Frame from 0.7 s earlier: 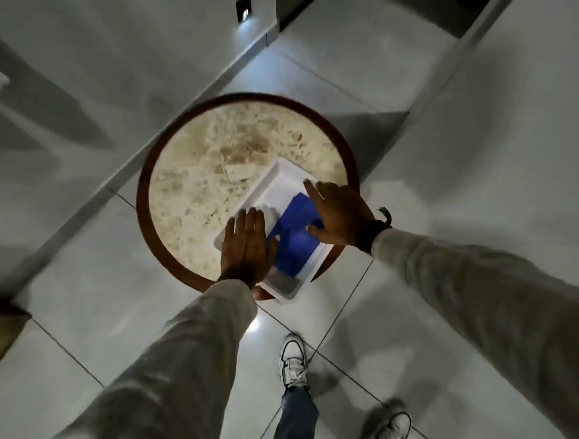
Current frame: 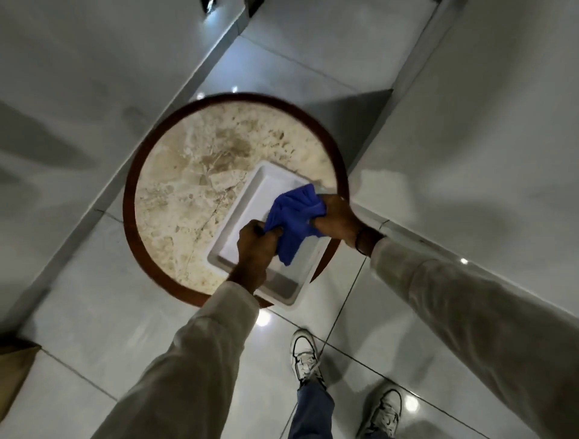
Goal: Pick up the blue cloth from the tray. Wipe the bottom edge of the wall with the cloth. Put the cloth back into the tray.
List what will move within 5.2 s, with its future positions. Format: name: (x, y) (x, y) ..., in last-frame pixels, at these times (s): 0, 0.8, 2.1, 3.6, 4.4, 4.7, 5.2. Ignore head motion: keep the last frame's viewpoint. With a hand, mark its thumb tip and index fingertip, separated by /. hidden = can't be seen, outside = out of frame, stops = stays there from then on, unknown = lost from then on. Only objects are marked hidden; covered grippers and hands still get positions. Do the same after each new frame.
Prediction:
blue cloth: (293, 220) (507, 300) (436, 250) (425, 245) (440, 273) (498, 310) (539, 305)
left hand: (281, 231)/(275, 231) (512, 263)/(490, 258) (461, 246)/(489, 253) unknown
right hand: (316, 222)/(314, 216) (505, 311)/(504, 302) (434, 252)/(436, 249) (431, 246)/(429, 246) (440, 277)/(441, 272) (494, 318)/(494, 305) (573, 324)/(555, 309)

